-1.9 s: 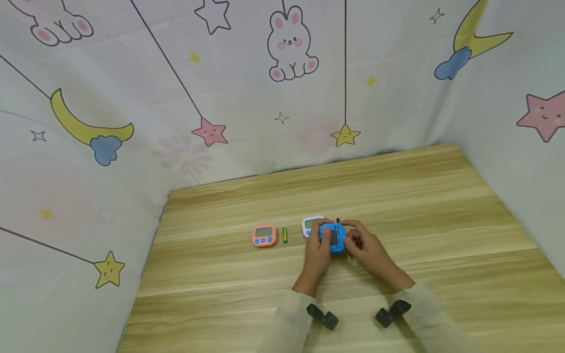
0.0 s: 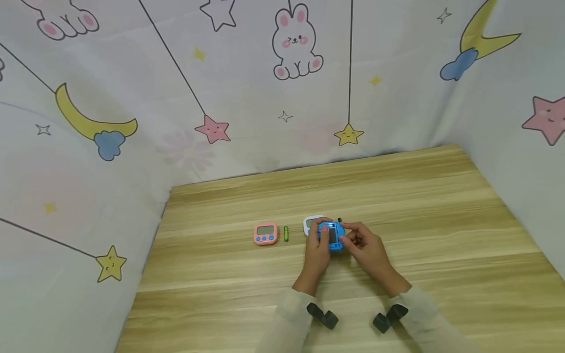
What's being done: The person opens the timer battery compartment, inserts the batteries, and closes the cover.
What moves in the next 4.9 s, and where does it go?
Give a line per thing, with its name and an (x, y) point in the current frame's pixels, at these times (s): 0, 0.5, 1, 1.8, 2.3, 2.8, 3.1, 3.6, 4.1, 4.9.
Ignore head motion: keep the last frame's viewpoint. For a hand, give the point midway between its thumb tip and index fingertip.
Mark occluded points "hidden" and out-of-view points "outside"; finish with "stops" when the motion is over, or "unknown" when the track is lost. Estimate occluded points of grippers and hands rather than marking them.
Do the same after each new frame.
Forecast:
blue digital timer: (332, 235) (332, 235) (331, 234) (331, 235) (332, 235) (331, 234) (330, 232) (330, 228) (336, 226) (340, 222)
right hand: (335, 232) (339, 228) (337, 230) (336, 232) (337, 232) (337, 227) (336, 229) (332, 229) (338, 231) (345, 225)

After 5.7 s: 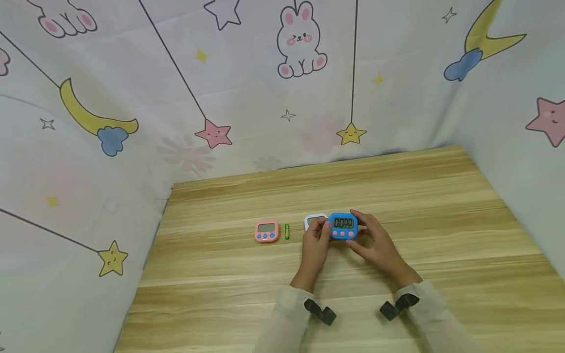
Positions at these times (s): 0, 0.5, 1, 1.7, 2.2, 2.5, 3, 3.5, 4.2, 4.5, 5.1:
blue digital timer: (343, 227) (354, 224) (367, 218) stops
white digital timer: (314, 223) (314, 223) (316, 226) (318, 224) (318, 223) (318, 222) (319, 221) (320, 217) (324, 218) (325, 219) (329, 220)
left hand: (325, 220) (325, 221) (312, 218) stops
right hand: (343, 226) (352, 224) (364, 218) (364, 217) (367, 214) (368, 213) (359, 214) (335, 219) (331, 214) stops

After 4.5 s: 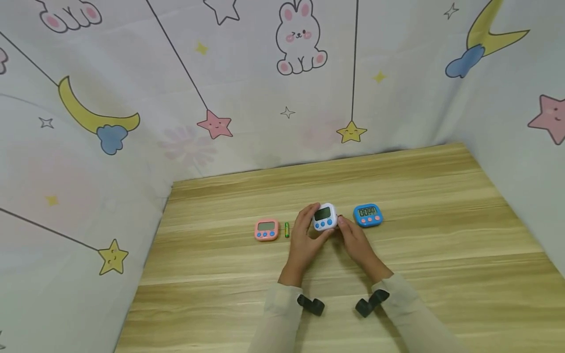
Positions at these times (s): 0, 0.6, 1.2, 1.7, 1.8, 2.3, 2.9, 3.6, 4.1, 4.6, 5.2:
white digital timer: (325, 217) (328, 218) (326, 217) (326, 218) (325, 219) (324, 222) (332, 227) (330, 231) (329, 230) (327, 230) (324, 230)

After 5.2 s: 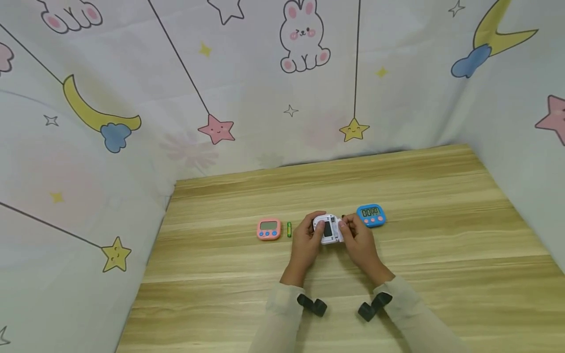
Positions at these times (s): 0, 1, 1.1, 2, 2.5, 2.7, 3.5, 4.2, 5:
white digital timer: (328, 229) (313, 220) (313, 219) (315, 218) (315, 218) (315, 218) (317, 220) (320, 223) (321, 225)
black battery: (343, 217) (343, 217) (343, 217) hidden hidden (340, 225) (339, 224) (334, 223) (330, 226)
white battery cover: (341, 231) (326, 245) (326, 247) stops
left hand: (318, 216) (302, 209) (302, 209) (303, 208) (304, 208) (304, 208) (307, 208) (312, 211) (312, 211)
right hand: (336, 223) (317, 237) (316, 239) (332, 219) (331, 221) (331, 219) (331, 221) (327, 221) (325, 225)

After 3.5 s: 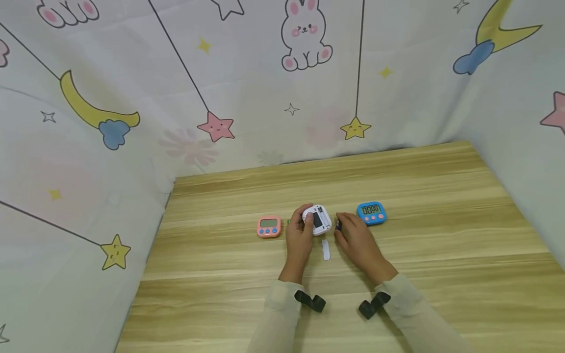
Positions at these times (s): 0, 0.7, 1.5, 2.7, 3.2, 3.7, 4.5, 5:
black battery: (339, 225) (334, 224) (330, 227) (329, 223) (328, 224) (328, 224) (320, 219) (320, 219)
right hand: (331, 221) (327, 221) (325, 225) (324, 221) (324, 221) (324, 221) (322, 227) (319, 247)

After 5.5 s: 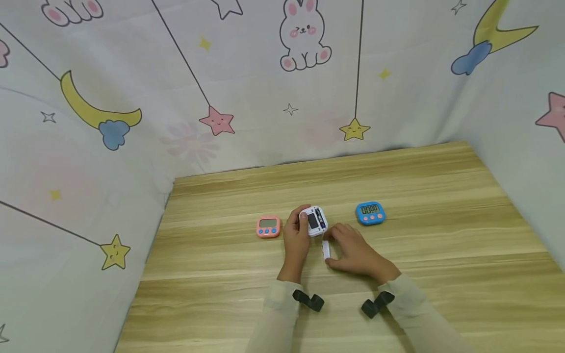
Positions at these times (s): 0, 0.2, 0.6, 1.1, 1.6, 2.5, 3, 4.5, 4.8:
white digital timer: (313, 221) (314, 221) (316, 222) (324, 227) stops
white battery cover: (326, 249) (327, 241) (337, 217) (334, 225) (334, 226) (332, 227) stops
left hand: (302, 208) (302, 208) (305, 210) (315, 214) (316, 214) (316, 213) (316, 212) (311, 213) (310, 213)
right hand: (320, 248) (321, 239) (332, 217) (326, 223) (330, 220) (331, 219) (329, 218) (321, 226) (320, 226)

